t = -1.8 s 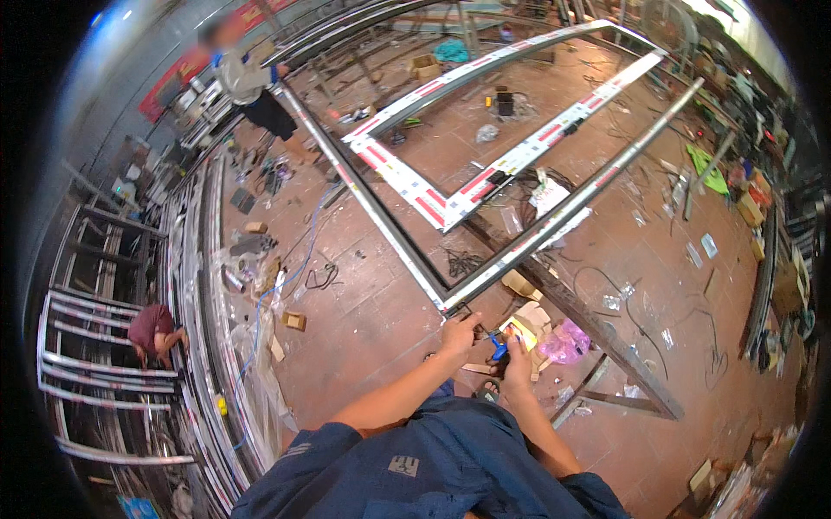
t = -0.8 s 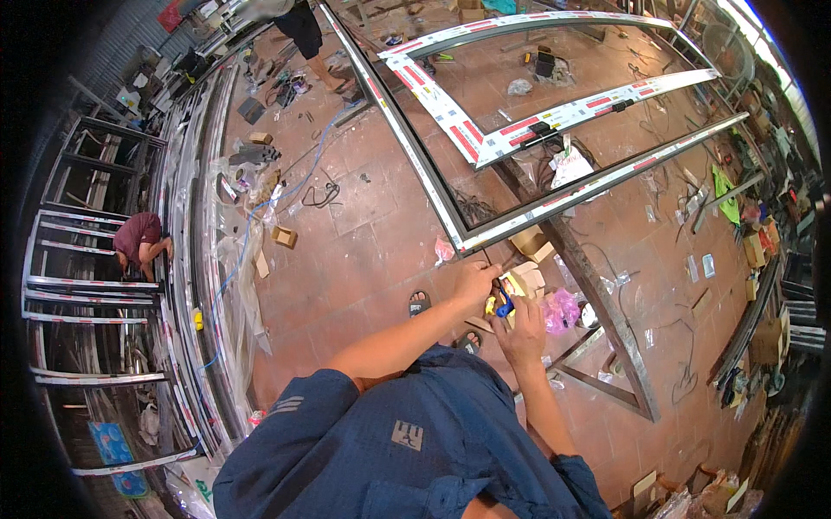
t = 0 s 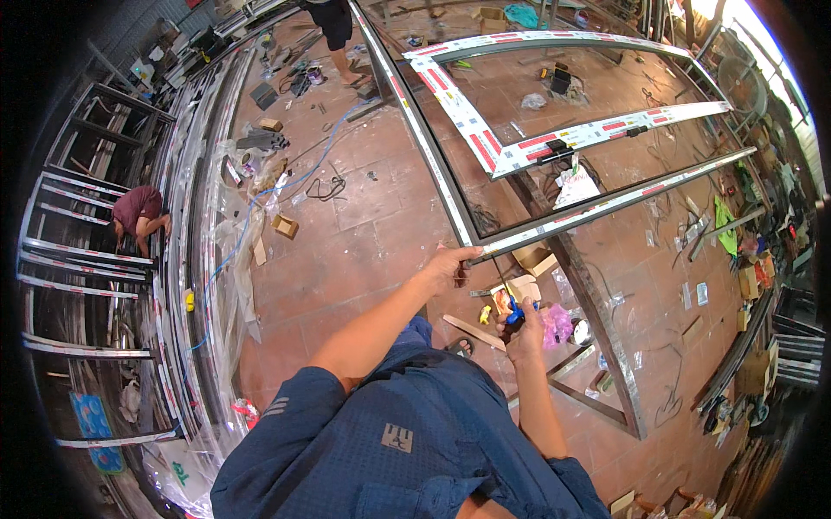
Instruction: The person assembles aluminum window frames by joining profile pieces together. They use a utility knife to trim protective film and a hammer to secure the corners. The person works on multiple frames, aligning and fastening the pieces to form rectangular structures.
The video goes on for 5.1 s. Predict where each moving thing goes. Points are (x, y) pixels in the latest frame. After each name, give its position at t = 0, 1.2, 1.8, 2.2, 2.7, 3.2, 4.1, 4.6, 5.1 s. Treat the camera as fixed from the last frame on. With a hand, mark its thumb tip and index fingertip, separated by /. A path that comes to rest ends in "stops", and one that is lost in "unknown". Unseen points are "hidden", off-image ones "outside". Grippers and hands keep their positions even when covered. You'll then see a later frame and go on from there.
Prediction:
blue T-handle hex key: (513, 309) (508, 309) (502, 305) (505, 307) (511, 304) (521, 307) (527, 318) (535, 348) (529, 308)
dark aluminum outer frame with narrow white film: (473, 248) (471, 241) (472, 238) (473, 238) (487, 249) (492, 255) (502, 264) stops
left hand: (480, 249)/(471, 258) (485, 247)/(476, 258) (488, 242)/(466, 254) (486, 239)/(475, 254) (502, 248)/(483, 261) (507, 255)/(489, 268) (512, 263)/(495, 278) (492, 265)/(484, 282) (483, 273)/(468, 274)
right hand: (527, 298)/(513, 307) (504, 302)/(502, 305) (490, 317)/(511, 303) (512, 299)/(508, 299) (508, 304)/(514, 306) (507, 325)/(537, 296) (526, 322)/(525, 303) (535, 343)/(530, 336) (524, 306)/(526, 312)

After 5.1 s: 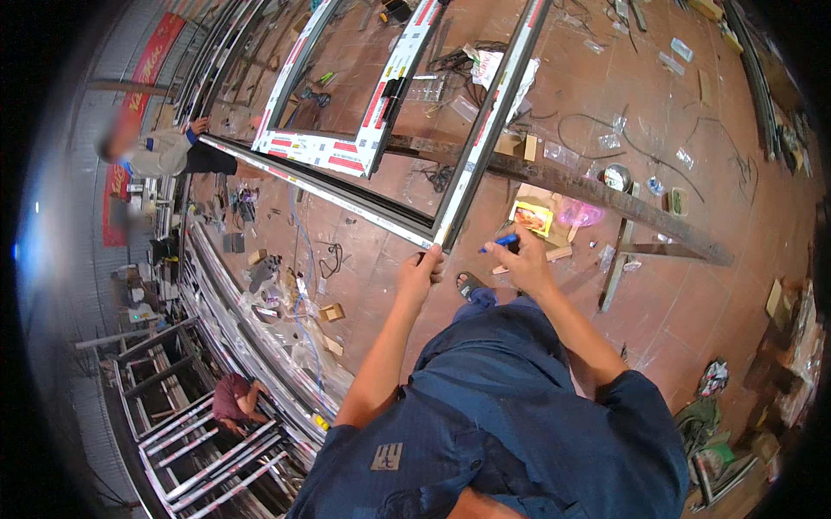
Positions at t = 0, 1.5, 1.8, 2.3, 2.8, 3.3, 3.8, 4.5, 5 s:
blue T-handle hex key: (500, 243) (467, 235) (468, 236) (463, 234) (474, 239) (505, 252) (507, 249) (510, 244) (500, 279)
dark aluminum outer frame with narrow white film: (438, 240) (435, 238) (436, 239) (438, 239) (435, 239) (441, 239) (447, 237) (452, 228) (437, 235)
left hand: (436, 250)/(434, 258) (431, 237)/(425, 213) (433, 237)/(426, 214) (433, 238)/(426, 213) (420, 254)/(443, 219) (428, 258)/(441, 248) (435, 254)/(439, 249) (438, 256)/(447, 244) (452, 282)/(460, 286)
right hand: (491, 247)/(501, 248) (472, 246)/(479, 239) (472, 246)/(479, 241) (467, 243)/(477, 237) (479, 242)/(472, 242) (503, 250)/(486, 255) (516, 245)/(503, 272) (510, 237)/(497, 250) (507, 292)/(510, 280)

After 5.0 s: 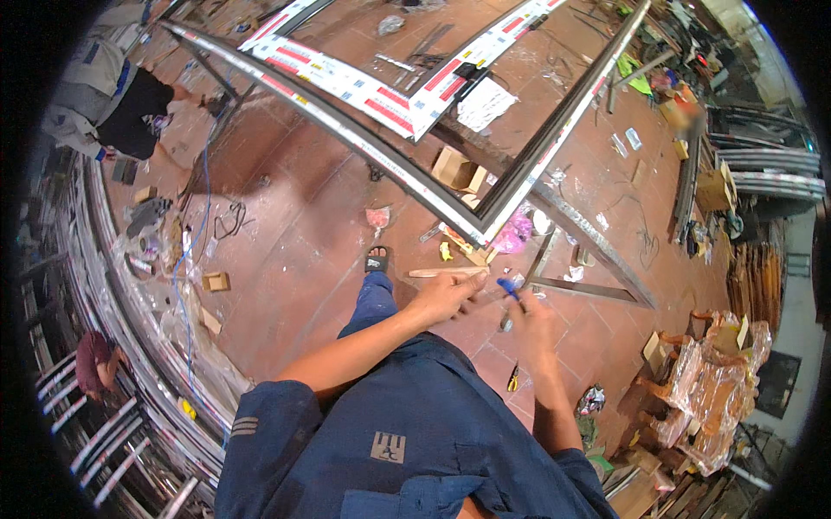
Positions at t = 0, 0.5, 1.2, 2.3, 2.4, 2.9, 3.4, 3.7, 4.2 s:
blue T-handle hex key: (508, 288) (461, 255) (452, 249) (467, 260) (462, 261) (427, 251) (416, 241) (409, 235) (397, 225)
left hand: (484, 283)/(480, 289) (455, 248)/(457, 263) (458, 246)/(461, 260) (461, 259)/(449, 262) (457, 260)/(441, 260) (419, 266)/(428, 258) (425, 268)/(428, 262) (424, 272)/(432, 263) (385, 202)/(392, 203)
right hand: (514, 301)/(517, 291) (492, 281)/(501, 277) (461, 254)/(471, 257) (499, 306)/(493, 311) (488, 302)/(486, 302) (411, 252)/(413, 244) (379, 203)/(399, 203) (378, 204)/(396, 204) (421, 223)/(411, 218)

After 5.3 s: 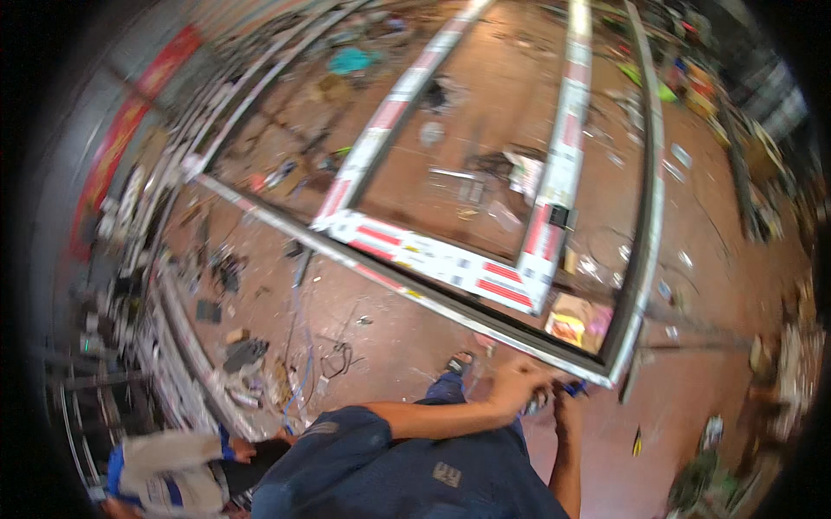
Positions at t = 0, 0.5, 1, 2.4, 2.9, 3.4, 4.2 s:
left hand: (549, 377)/(547, 380) (601, 424)/(605, 419) (594, 421)/(596, 418) (512, 381)/(513, 353) (545, 378)/(551, 367) (543, 374)/(540, 370) (525, 389)/(514, 366)
right hand: (556, 389)/(559, 391) (550, 389)/(546, 390) (549, 411)/(545, 410) (558, 390)/(559, 377) (559, 375)/(557, 377) stops

